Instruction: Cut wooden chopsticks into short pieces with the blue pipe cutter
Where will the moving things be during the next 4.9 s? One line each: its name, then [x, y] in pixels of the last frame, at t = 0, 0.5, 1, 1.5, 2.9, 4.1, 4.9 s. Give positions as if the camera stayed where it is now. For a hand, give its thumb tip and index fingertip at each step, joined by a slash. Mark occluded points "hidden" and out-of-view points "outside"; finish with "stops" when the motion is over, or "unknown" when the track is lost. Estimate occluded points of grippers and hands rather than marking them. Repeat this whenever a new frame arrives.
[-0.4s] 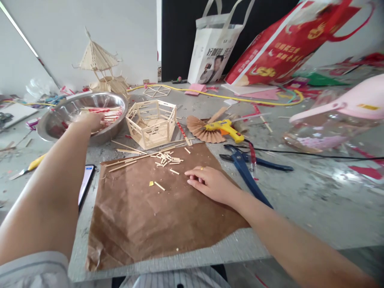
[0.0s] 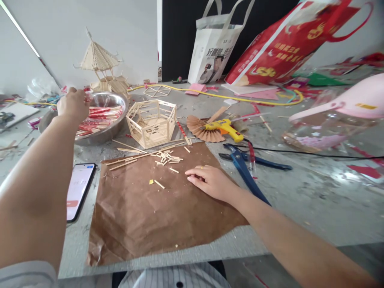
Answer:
bundle of chopsticks in red and clear wrappers: [78, 96] [89, 114] [111, 129] [164, 164] [187, 175] stops
left hand: [93, 103]/[86, 98] [103, 120]/[97, 115] unknown
right hand: [191, 178]/[186, 176] [191, 178]/[186, 176] [191, 177]/[186, 176] [196, 155]/[188, 148] [203, 154]/[203, 149] [203, 168]/[204, 146] [203, 155]/[201, 148]

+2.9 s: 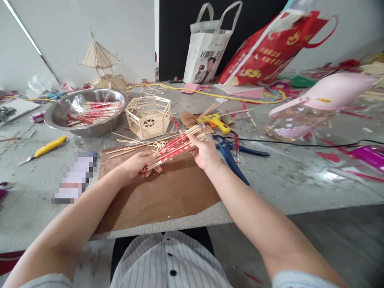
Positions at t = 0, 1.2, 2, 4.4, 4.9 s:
bundle of chopsticks in red and clear wrappers: [175, 147] [173, 147] [175, 148] [99, 109] [99, 109]
left hand: [158, 155]/[163, 161] [158, 161]/[163, 162] [159, 162]/[162, 163] [80, 112]/[69, 103] unknown
right hand: [190, 137]/[191, 133] [190, 148]/[191, 129] [191, 137]/[190, 133] [202, 130]/[197, 132] [196, 135]/[194, 135]

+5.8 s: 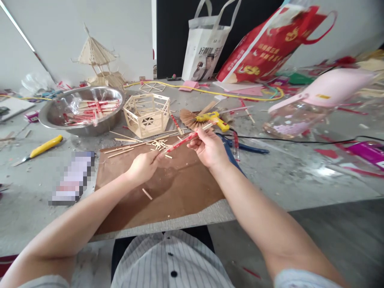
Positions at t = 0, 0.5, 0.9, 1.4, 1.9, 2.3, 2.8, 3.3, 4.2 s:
bare wooden chopstick: [185, 140] [182, 135] [162, 126] [160, 125] [174, 136] [175, 136] [176, 134] [176, 134] [199, 125]
wooden chopstick in red and clear wrapper: [182, 142] [176, 140] [158, 131] [156, 131] [168, 141] [167, 141] [166, 139] [165, 139] [155, 138]
short wooden chopstick piece: [147, 194] [132, 206] [121, 206] hidden hidden hidden hidden hidden hidden
left hand: [163, 156]/[160, 164] [162, 151]/[157, 160] [151, 145]/[149, 155] [149, 144]/[150, 153] [156, 150]/[155, 160] [153, 149]/[155, 155] [152, 148]/[148, 153] [150, 148]/[148, 152] [137, 142]/[135, 149]
right hand: [199, 130]/[197, 133] [174, 146]/[171, 151] [128, 225]/[118, 227] [130, 204]/[132, 205] [191, 125]/[182, 126] [190, 126]/[184, 128] [195, 124]/[192, 126] [191, 127]/[193, 128] [239, 117]/[236, 116]

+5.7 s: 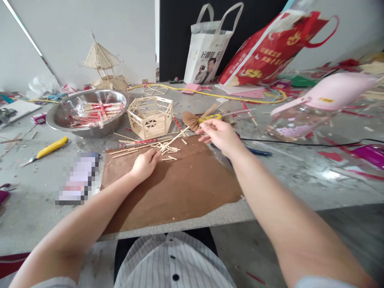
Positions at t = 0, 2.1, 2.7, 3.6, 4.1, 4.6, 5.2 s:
blue pipe cutter: [252, 151] [257, 132] [175, 136] [177, 140] [211, 137] [210, 150] [209, 164]
bare wooden chopstick: [176, 138] [159, 133] [146, 127] [151, 126] [168, 139] [173, 155] [172, 161]
left hand: [159, 154]/[156, 161] [156, 150]/[155, 156] [150, 142]/[153, 154] [153, 146]/[159, 159] [163, 153]/[161, 165] [164, 164]/[162, 171] [166, 167]/[162, 173]
right hand: [200, 124]/[199, 127] [266, 142]/[272, 137] [191, 142]/[186, 139] [179, 154]/[167, 149] [202, 143]/[197, 146] unknown

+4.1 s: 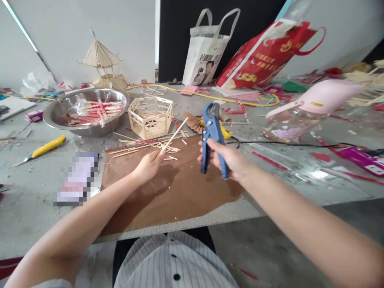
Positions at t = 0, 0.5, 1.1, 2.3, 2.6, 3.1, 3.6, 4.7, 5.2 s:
blue pipe cutter: [214, 138] [213, 151] [211, 164] [209, 163] [207, 163] stops
bare wooden chopstick: [172, 138] [175, 155] [174, 161] stops
left hand: [167, 153]/[163, 165] [167, 164]/[164, 171] [168, 167]/[164, 172] [162, 172]/[162, 171] [161, 172]/[161, 171] stops

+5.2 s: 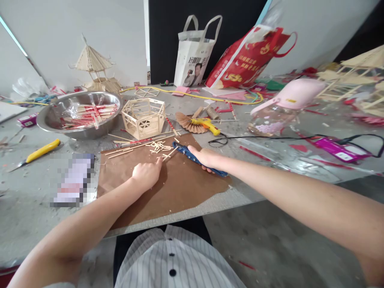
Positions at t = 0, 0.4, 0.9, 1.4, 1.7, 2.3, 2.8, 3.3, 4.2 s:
blue pipe cutter: [196, 158] [195, 158] [196, 158] [197, 159] [196, 158] [193, 147] stops
bare wooden chopstick: [167, 157] [167, 157] [168, 156] [168, 157] [167, 157] [164, 147] [162, 147] [159, 155] [161, 155]
left hand: [153, 170]/[160, 157] [153, 170]/[160, 157] [154, 170]/[160, 157] [154, 170]/[160, 158] [154, 171]/[160, 158] [156, 158]/[157, 159] [158, 152]/[159, 155] [158, 154]/[158, 163] [159, 154]/[157, 165]
right hand: [188, 146]/[199, 167] [189, 146]/[199, 168] [189, 146]/[199, 167] [190, 145]/[200, 167] [189, 146]/[199, 168] [186, 155]/[192, 157] [192, 155]/[188, 149] stops

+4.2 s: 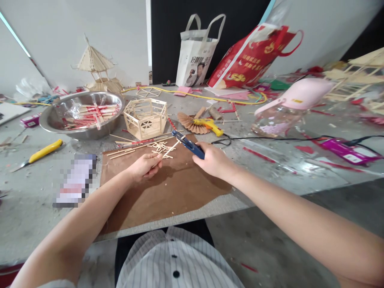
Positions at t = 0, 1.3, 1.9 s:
blue pipe cutter: [194, 149] [195, 160] [201, 163]
left hand: [162, 155]/[160, 166] [165, 166]/[168, 160] [164, 163]/[165, 167]
right hand: [195, 156]/[193, 150] [185, 150]/[198, 169] [190, 147]/[196, 166]

